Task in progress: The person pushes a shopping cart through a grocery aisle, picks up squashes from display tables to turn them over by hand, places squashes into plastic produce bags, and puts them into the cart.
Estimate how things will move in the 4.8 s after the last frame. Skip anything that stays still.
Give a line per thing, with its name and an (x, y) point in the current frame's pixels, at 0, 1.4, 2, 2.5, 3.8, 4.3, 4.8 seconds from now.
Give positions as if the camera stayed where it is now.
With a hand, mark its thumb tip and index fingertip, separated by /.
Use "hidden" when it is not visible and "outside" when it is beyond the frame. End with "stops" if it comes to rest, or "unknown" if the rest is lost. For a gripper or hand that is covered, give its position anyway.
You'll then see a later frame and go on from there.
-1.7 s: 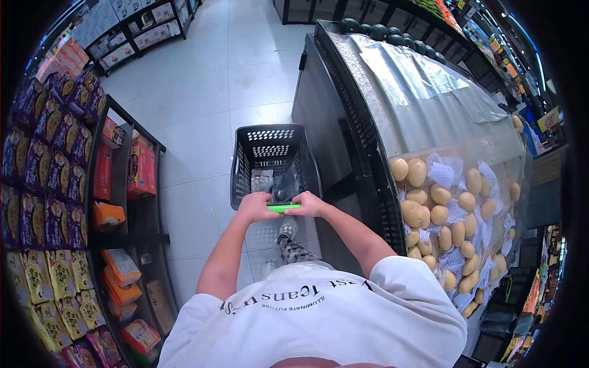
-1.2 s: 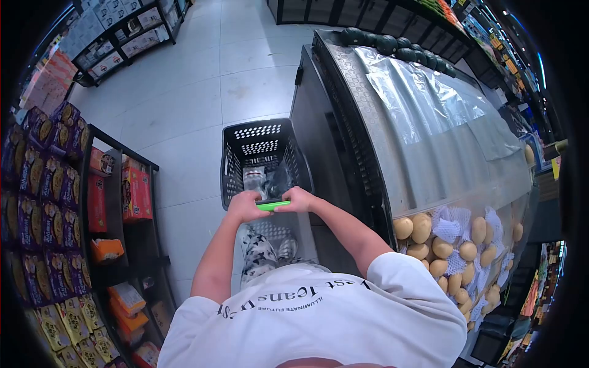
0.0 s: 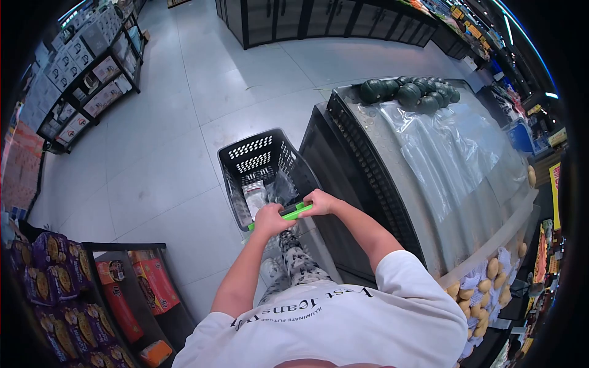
black shopping cart with green handle: (267, 178) (259, 84) (278, 67) (303, 61) (339, 55) (358, 56) (369, 60)
left hand: (294, 221)/(281, 212) (235, 109)/(235, 102) (245, 74)/(248, 70) (267, 59)/(274, 58) (314, 52)/(320, 55) (339, 56)/(339, 60) (349, 57)/(349, 60)
right hand: (302, 217)/(310, 208) (242, 108)/(253, 114) (249, 76)/(257, 84) (270, 59)/(275, 69) (326, 62)/(325, 67) (353, 67)/(352, 69) (362, 67)/(361, 70)

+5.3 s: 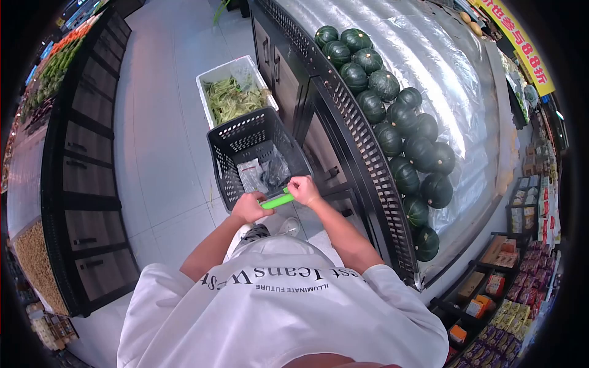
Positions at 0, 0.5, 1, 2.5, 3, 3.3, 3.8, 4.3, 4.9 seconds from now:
black shopping cart with green handle: (258, 160) (248, 152) (230, 142) (251, 152) stops
clear plastic bag of squashes: (275, 169) (275, 169) (275, 169) (277, 177) (275, 181) (274, 188) (265, 195) (249, 177) (187, 159)
left hand: (273, 213)/(264, 203) (267, 202)/(259, 192) (259, 200)/(259, 200) (253, 151)/(252, 153) (262, 158)/(255, 163) (258, 168)/(251, 167) (246, 178)/(245, 179) (224, 144)/(225, 143) (149, 132)/(153, 128)
right hand: (288, 185)/(293, 188) (285, 176)/(290, 179) (287, 177)/(288, 178) (274, 162)/(286, 160) (261, 169)/(263, 173) (252, 175)/(256, 178) (250, 174)/(254, 177) (231, 151)/(237, 152) (143, 152)/(160, 158)

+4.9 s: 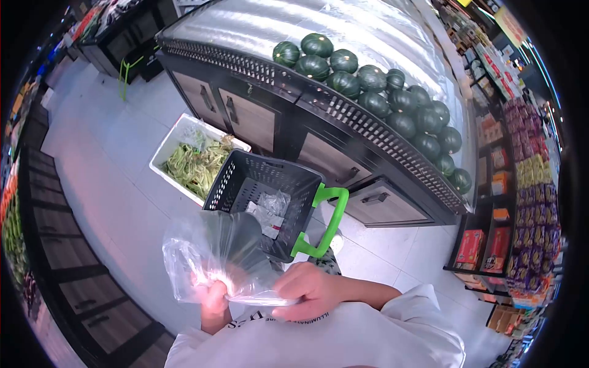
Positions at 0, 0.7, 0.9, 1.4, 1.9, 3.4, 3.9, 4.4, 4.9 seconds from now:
clear plastic bag of squashes: (225, 256) (515, 233) (525, 230) (533, 191) (520, 126) (476, 92) (480, 96) (476, 92) (464, 110)
dark green round squash: hidden hidden hidden hidden hidden (449, 115) (457, 113) (459, 107) (456, 113)
left hand: (219, 278)/(222, 271) (457, 269)/(461, 270) (481, 253)/(487, 254) (500, 212)/(503, 215) (520, 115)/(515, 117) (477, 91)/(478, 83) (455, 124)/(465, 104) (456, 121)/(464, 100) (449, 118)/(454, 102)
right hand: (276, 312)/(303, 300) (479, 278)/(477, 272) (492, 274)/(488, 267) (501, 240)/(503, 233) (515, 129)/(512, 139) (466, 134)/(471, 143) (463, 139)/(470, 140) (457, 113)/(458, 103) (452, 123)/(460, 108)

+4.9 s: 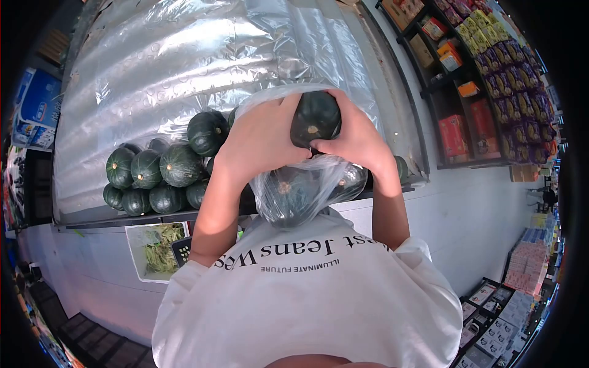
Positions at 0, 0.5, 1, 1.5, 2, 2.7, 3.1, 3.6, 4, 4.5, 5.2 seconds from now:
dark green round squash: (315, 120) (320, 121) (320, 120) (323, 117) (327, 110) (319, 105) (320, 107) (329, 101) (369, 105) (332, 83) (319, 94)
left hand: (301, 152)/(300, 98) (305, 149)/(302, 102) (315, 150)/(303, 109) (305, 112)/(299, 99) (309, 143)/(310, 82) (306, 125)/(294, 87) (306, 130)/(296, 87) (320, 124)/(301, 82) (365, 99)/(344, 84) (327, 65)/(319, 55) (315, 90)/(304, 60)
right hand: (317, 142)/(324, 91) (322, 148)/(338, 94) (323, 139)/(344, 90) (322, 156)/(343, 83) (334, 129)/(335, 94) (318, 135)/(322, 98) (319, 136)/(324, 100) (329, 127)/(330, 100) (379, 112)/(355, 114) (337, 115)/(328, 103) (338, 131)/(325, 102)

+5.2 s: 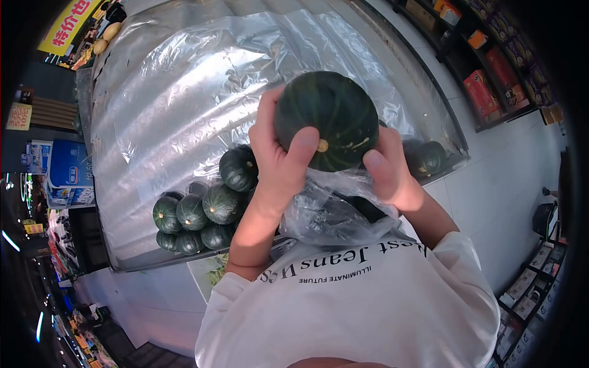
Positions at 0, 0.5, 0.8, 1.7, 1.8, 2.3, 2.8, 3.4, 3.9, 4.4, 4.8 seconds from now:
dark green round squash: (326, 121) (331, 120) (336, 123) (330, 119) (328, 120) (330, 123) (336, 107) (344, 104) (338, 97) (334, 100) (328, 102)
left hand: (316, 129)/(299, 87) (353, 156)/(301, 83) (355, 156)/(309, 84) (350, 154)/(299, 81) (350, 155)/(295, 81) (351, 159)/(296, 84) (351, 148)/(295, 79) (338, 130)/(306, 74) (327, 106)/(305, 64) (330, 115)/(300, 73) (330, 110)/(300, 74)
right hand: (357, 154)/(338, 122) (371, 151)/(340, 124) (381, 132)/(351, 112) (397, 111)/(375, 101) (399, 108)/(388, 83) (368, 152)/(370, 78) (382, 110)/(351, 83) (376, 125)/(358, 86) (343, 139)/(360, 80) (341, 141)/(344, 87) (339, 141)/(341, 91)

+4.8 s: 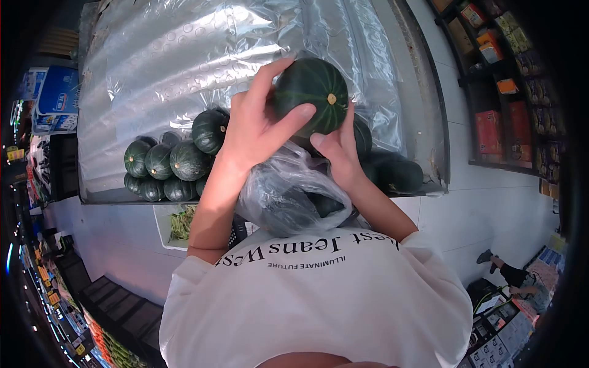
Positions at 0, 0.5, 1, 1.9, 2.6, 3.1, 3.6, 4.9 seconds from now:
clear plastic bag of squashes: (294, 193) (294, 193) (294, 193) (294, 193) (294, 193) (299, 187) (298, 174) (276, 179)
dark green round squash: (310, 98) (374, 106) (413, 131) (390, 135) stops
left hand: (307, 107)/(289, 61) (377, 146)/(341, 68) (408, 163)/(398, 99) (371, 158)/(384, 129) (351, 90)/(346, 83) (281, 131)/(278, 111) (266, 219)/(270, 210) (267, 219)/(228, 174)
right hand: (309, 140)/(333, 86) (360, 145)/(407, 84) (401, 160)/(426, 113) (395, 141)/(388, 115) (377, 166)/(374, 147) (291, 215)/(280, 200) (304, 185)/(284, 166) (264, 210)/(239, 179)

